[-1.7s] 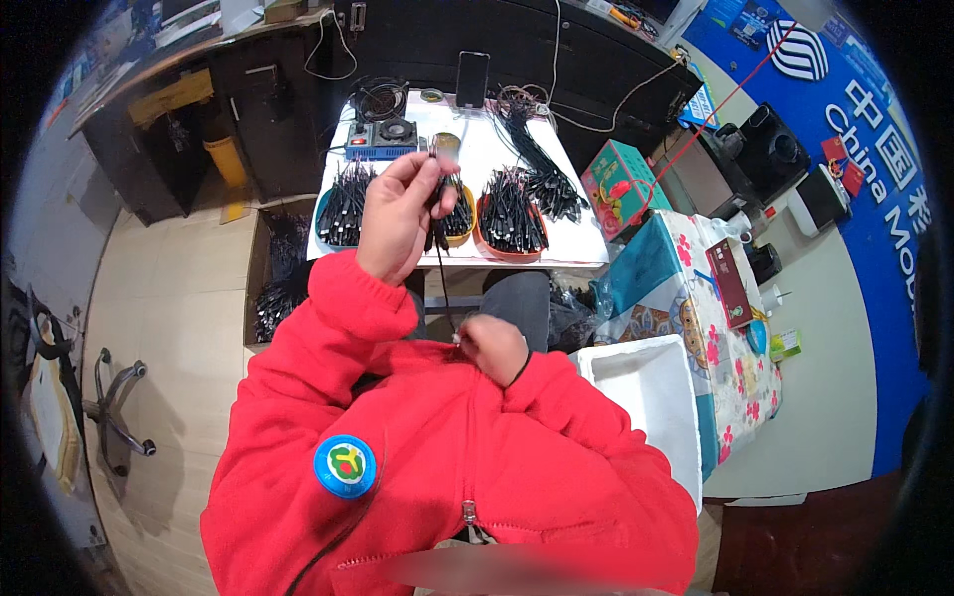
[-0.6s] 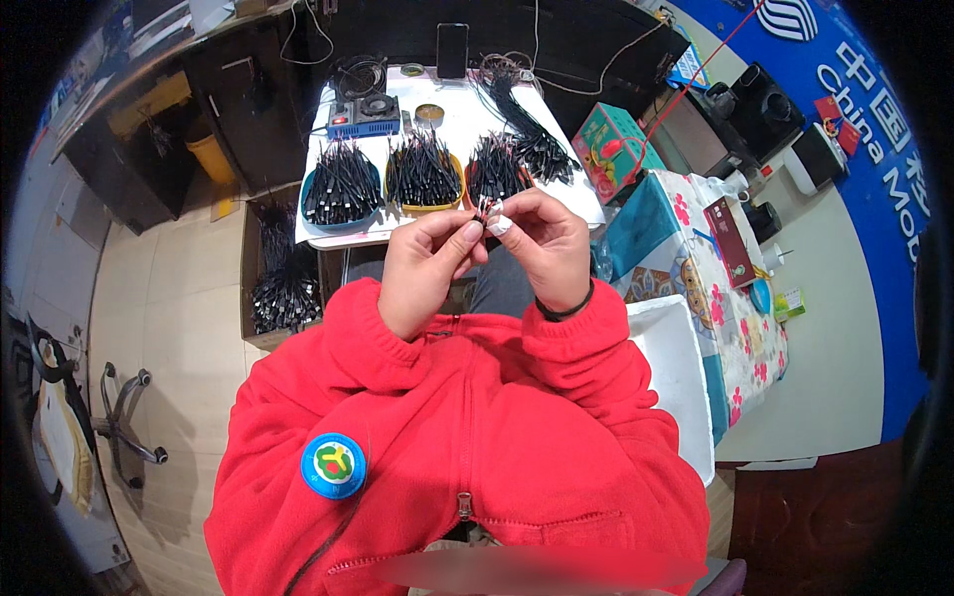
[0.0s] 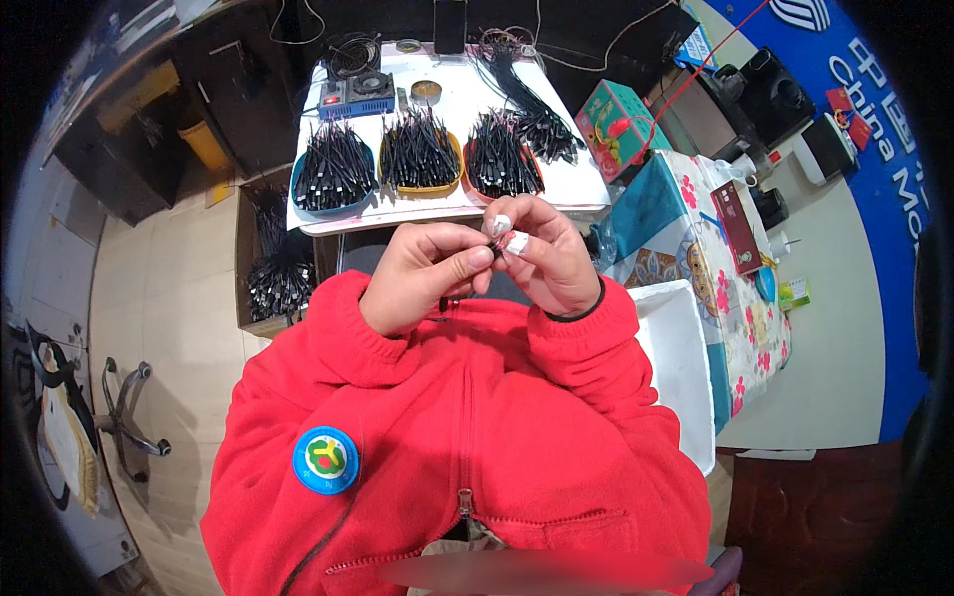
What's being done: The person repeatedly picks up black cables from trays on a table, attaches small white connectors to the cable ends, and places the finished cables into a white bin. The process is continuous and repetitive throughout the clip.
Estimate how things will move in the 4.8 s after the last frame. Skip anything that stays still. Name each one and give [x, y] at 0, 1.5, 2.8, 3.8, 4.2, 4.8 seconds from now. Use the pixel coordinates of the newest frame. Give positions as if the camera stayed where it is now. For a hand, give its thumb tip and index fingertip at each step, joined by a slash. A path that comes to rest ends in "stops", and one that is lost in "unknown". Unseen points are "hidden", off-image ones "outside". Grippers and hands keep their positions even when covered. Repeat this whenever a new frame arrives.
black multi-head cable bundle: [492, 250] [493, 259] [488, 281] [487, 276] [482, 277] [471, 297]
left hand: [482, 253]/[497, 259] [485, 264]/[497, 264] [478, 287]/[485, 291] [462, 300]/[480, 264] [472, 290]/[477, 279] [458, 296]/[469, 293]
right hand: [518, 238]/[505, 218] [501, 235]/[500, 211] [518, 282]/[512, 264] [504, 280]/[494, 277] [510, 283]/[504, 259] [502, 303]/[505, 288]

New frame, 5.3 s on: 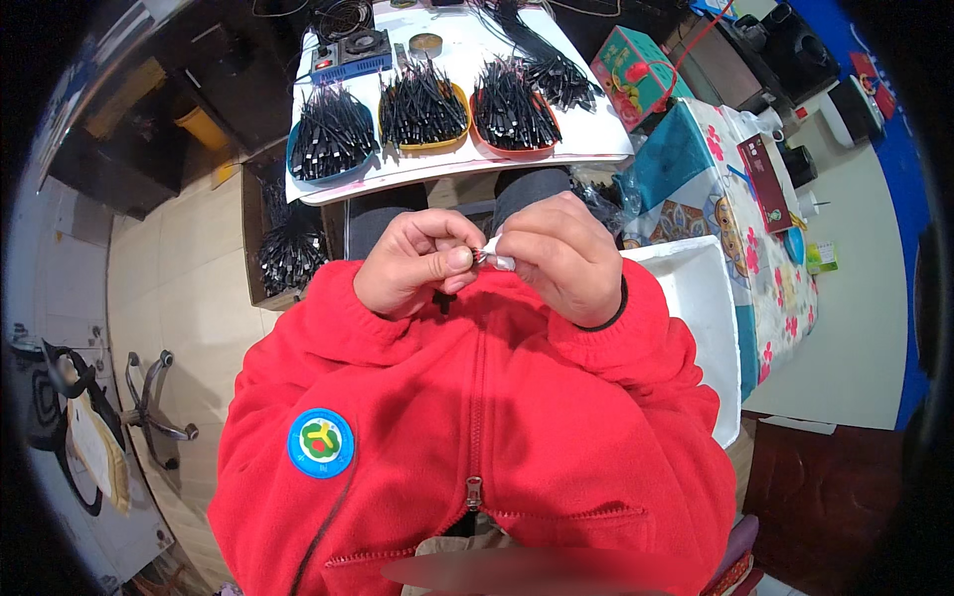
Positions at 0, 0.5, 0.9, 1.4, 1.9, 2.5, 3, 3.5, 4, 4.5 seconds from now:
black multi-head cable bundle: [477, 258] [482, 258] [495, 265] [482, 275] [483, 264] outside [422, 43] [423, 45] [413, 42] [345, 35]
left hand: [464, 252]/[480, 248] [470, 264]/[480, 249] [476, 270]/[486, 256] [469, 270]/[488, 263] [469, 268]/[484, 254] outside [418, 44]/[419, 44] [420, 45]/[419, 45] [415, 42]/[416, 41] [343, 37]/[343, 34]
right hand: [511, 255]/[506, 242] [520, 259]/[517, 236] [517, 262]/[500, 271] [498, 270]/[503, 255] [502, 265]/[507, 254] [427, 204]/[378, 248] [409, 247]/[383, 252] [412, 248]/[384, 248] [410, 251]/[384, 251] [410, 258]/[389, 262]

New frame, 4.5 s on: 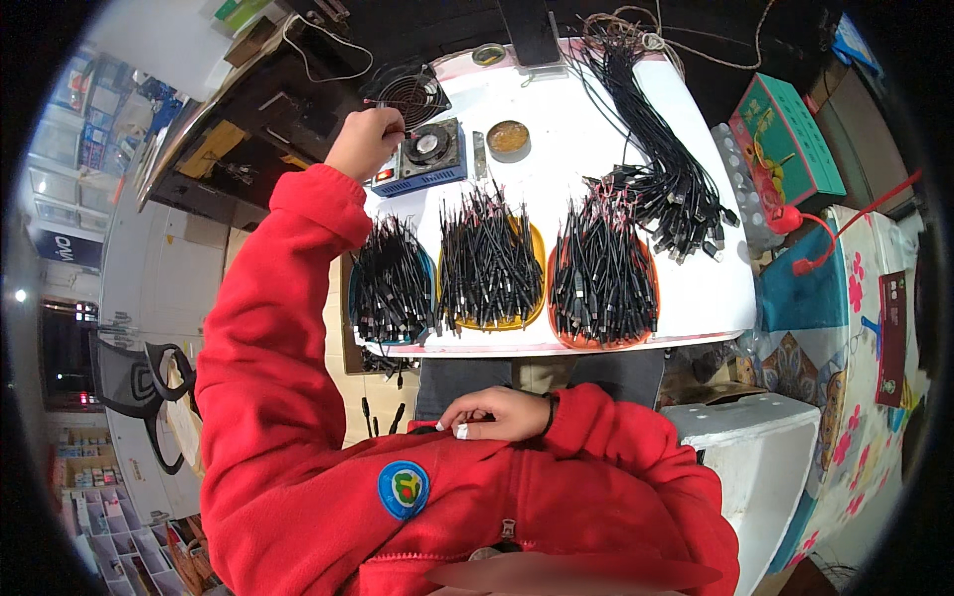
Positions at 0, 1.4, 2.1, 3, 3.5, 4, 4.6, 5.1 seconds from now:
black multi-head cable bundle: [402, 134] [322, 143] outside [698, 496] hidden hidden hidden hidden
short black cable: hidden hidden hidden hidden [377, 274] [378, 325] [431, 413] [459, 454]
short black cable: hidden hidden hidden hidden hidden [513, 260] [453, 411] [462, 455]
left hand: [401, 137]/[401, 131] [322, 152]/[326, 141] outside [373, 258]/[364, 264] [373, 251]/[371, 257] [368, 289]/[374, 289] [408, 371]/[432, 372] [449, 449]/[471, 448]
right hand: [460, 436]/[444, 428] [454, 447]/[444, 436] outside [745, 461]/[744, 471] [546, 296]/[560, 295] [511, 246]/[531, 245] [468, 435]/[470, 427] [498, 473]/[507, 456]

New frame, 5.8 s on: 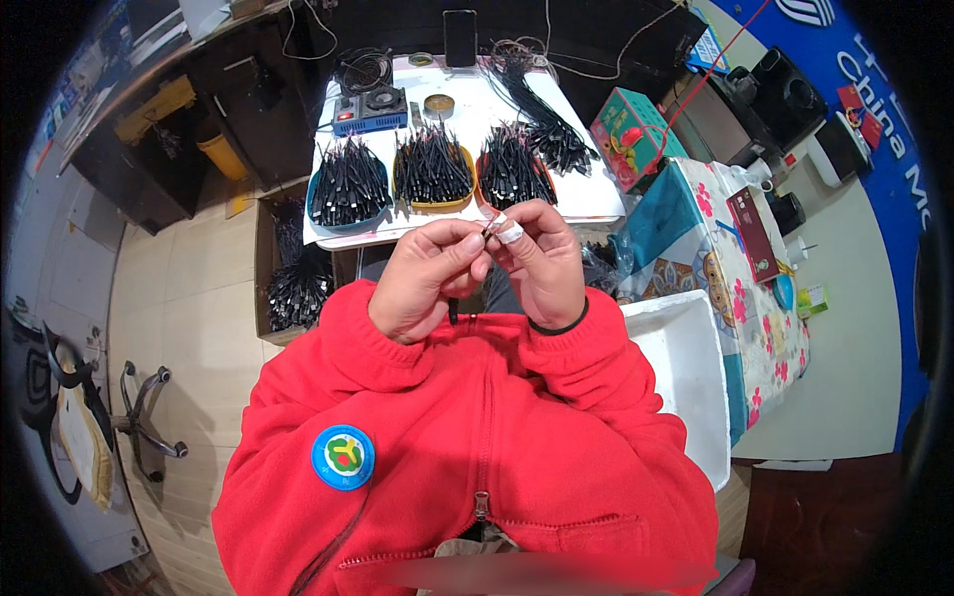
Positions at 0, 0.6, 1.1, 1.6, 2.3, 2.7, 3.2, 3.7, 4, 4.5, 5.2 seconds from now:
short black cable: [483, 241] [477, 253] [475, 253] [479, 248] [463, 219] [455, 215] [454, 194] [473, 239] [482, 235] [491, 251] [467, 220]
short black cable: [484, 241] [480, 251] [477, 252] [480, 247] [465, 218] [458, 214] [456, 193] hidden hidden hidden hidden
short black cable: hidden hidden hidden hidden [522, 173] [522, 160] [488, 210] [468, 263] [485, 238] [494, 251] hidden
left hand: [472, 238]/[489, 243] [466, 248]/[482, 257] [464, 251]/[479, 260] [471, 253]/[485, 249] [463, 222]/[475, 226] [454, 219]/[467, 222] [453, 195]/[467, 185] [473, 223]/[488, 214] [479, 237]/[493, 233] [485, 255]/[506, 261] [464, 228]/[475, 231]
right hand: [508, 229]/[505, 224] [500, 249]/[499, 244] [493, 244]/[493, 232] [499, 233]/[488, 229] [524, 159]/[532, 160] [526, 144]/[533, 147] [498, 192]/[497, 189] [482, 245]/[492, 236] [509, 243]/[519, 222] [510, 232]/[496, 227] [542, 120]/[552, 118]

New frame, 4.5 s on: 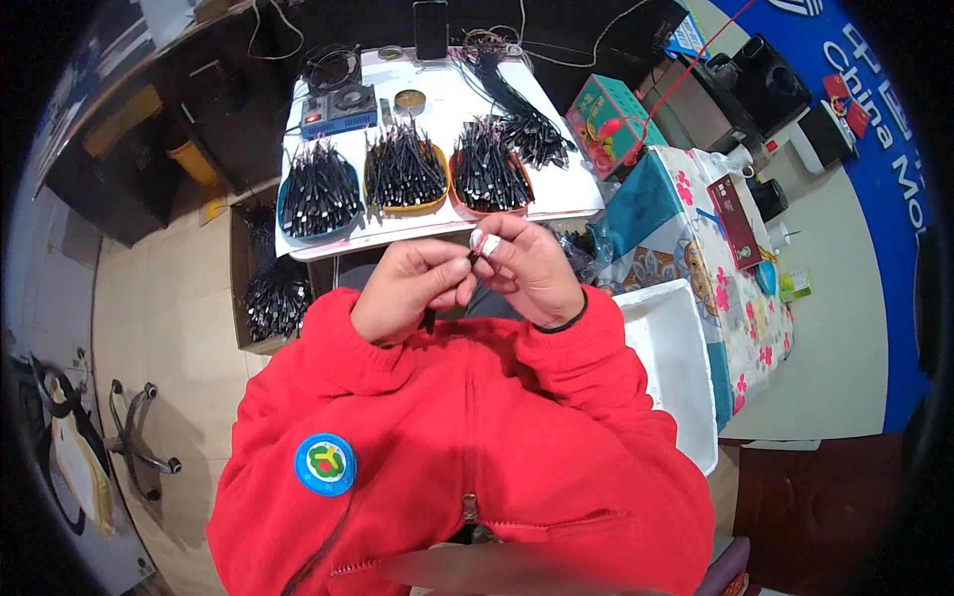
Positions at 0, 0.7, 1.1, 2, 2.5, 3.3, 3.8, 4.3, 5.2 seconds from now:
short black cable: [468, 261] [441, 225] [428, 216] [481, 279] [439, 284] [471, 262] [478, 281] [481, 295] [478, 282]
long black USB cable: hidden [504, 97] [541, 47] [445, 224] [466, 282] [466, 296] hidden hidden hidden
left hand: [462, 265]/[483, 270] [439, 232]/[450, 236] [426, 221]/[437, 225] [473, 287]/[489, 288] [445, 256]/[473, 252] [462, 267]/[479, 261] [468, 287]/[481, 287] [475, 302]/[487, 306] [472, 285]/[487, 286]
right hand: [486, 241]/[472, 235] [516, 111]/[527, 109] [554, 42]/[554, 55] [494, 236]/[484, 216] [496, 238]/[492, 226] [490, 271]/[497, 259] [508, 270]/[496, 260] [498, 285]/[495, 265] [490, 270]/[483, 253]

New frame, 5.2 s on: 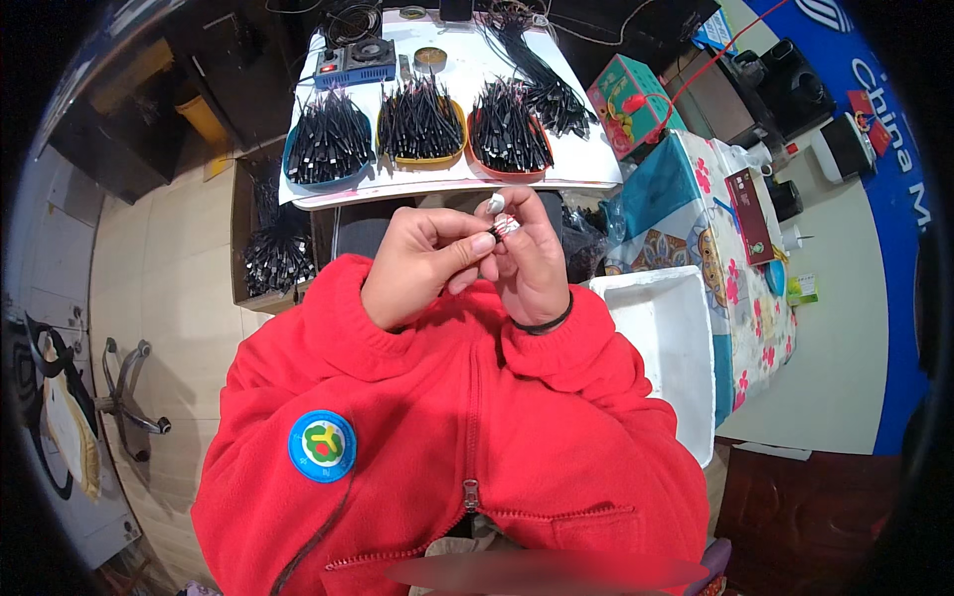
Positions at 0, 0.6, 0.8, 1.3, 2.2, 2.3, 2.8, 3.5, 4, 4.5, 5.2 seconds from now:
short black cable: [493, 235] [489, 240] [476, 244] [484, 249] [491, 252] [487, 254] [483, 258] [463, 265] [479, 277] [477, 277] [473, 262]
left hand: [487, 237]/[503, 241] [478, 248]/[489, 254] [468, 248]/[477, 257] [478, 253]/[484, 256] [472, 264]/[481, 245] [470, 263]/[476, 247] [472, 266]/[476, 256] [453, 266]/[463, 261] [467, 280]/[480, 272] [470, 285]/[479, 274] [460, 261]/[477, 258]
right hand: [508, 223]/[501, 206] [542, 207]/[546, 221] [544, 228]/[542, 208] [517, 249]/[511, 232] [503, 260]/[502, 249] [505, 260]/[505, 246] [501, 267]/[504, 245] [544, 238]/[544, 218] [503, 282]/[504, 265] [512, 284]/[510, 272] [491, 260]/[494, 248]

